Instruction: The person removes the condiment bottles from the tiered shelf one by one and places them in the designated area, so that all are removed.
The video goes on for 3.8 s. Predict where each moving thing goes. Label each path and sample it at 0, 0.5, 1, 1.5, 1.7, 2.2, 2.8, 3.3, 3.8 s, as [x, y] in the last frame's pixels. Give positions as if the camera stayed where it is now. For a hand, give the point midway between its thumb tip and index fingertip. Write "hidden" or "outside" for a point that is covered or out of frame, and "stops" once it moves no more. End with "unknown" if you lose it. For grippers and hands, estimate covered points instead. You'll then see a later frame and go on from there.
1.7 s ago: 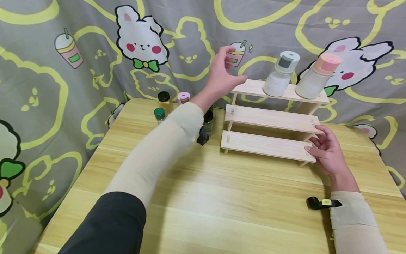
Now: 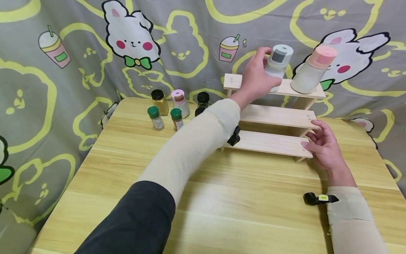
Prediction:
white shaker bottle with pale blue-gray cap: [276, 68] [267, 64] [250, 61] [221, 67] [210, 71] [179, 85] [156, 107] [150, 120] [148, 130]
left hand: [278, 64] [269, 60] [250, 57] [222, 65] [210, 68] [178, 83] [155, 104] [148, 117] [146, 128]

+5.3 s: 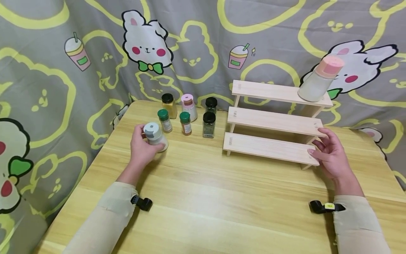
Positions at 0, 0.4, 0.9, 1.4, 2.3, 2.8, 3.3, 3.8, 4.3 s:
left hand: [154, 135] [154, 126] [161, 109] [180, 96] [224, 78] [246, 71] [268, 66] [291, 66] [311, 71]

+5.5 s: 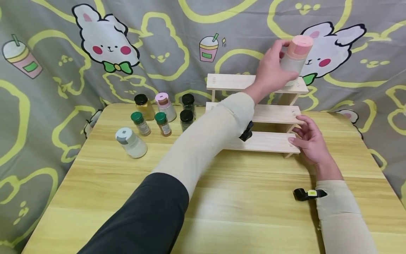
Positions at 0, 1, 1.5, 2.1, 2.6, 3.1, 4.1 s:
large frosted bottle with salmon-pink cap: [293, 61] [276, 47] [238, 56] [201, 66] [174, 89] [165, 113] [161, 139]
left hand: [296, 57] [277, 43] [240, 52] [203, 63] [175, 86] [164, 111] [160, 137]

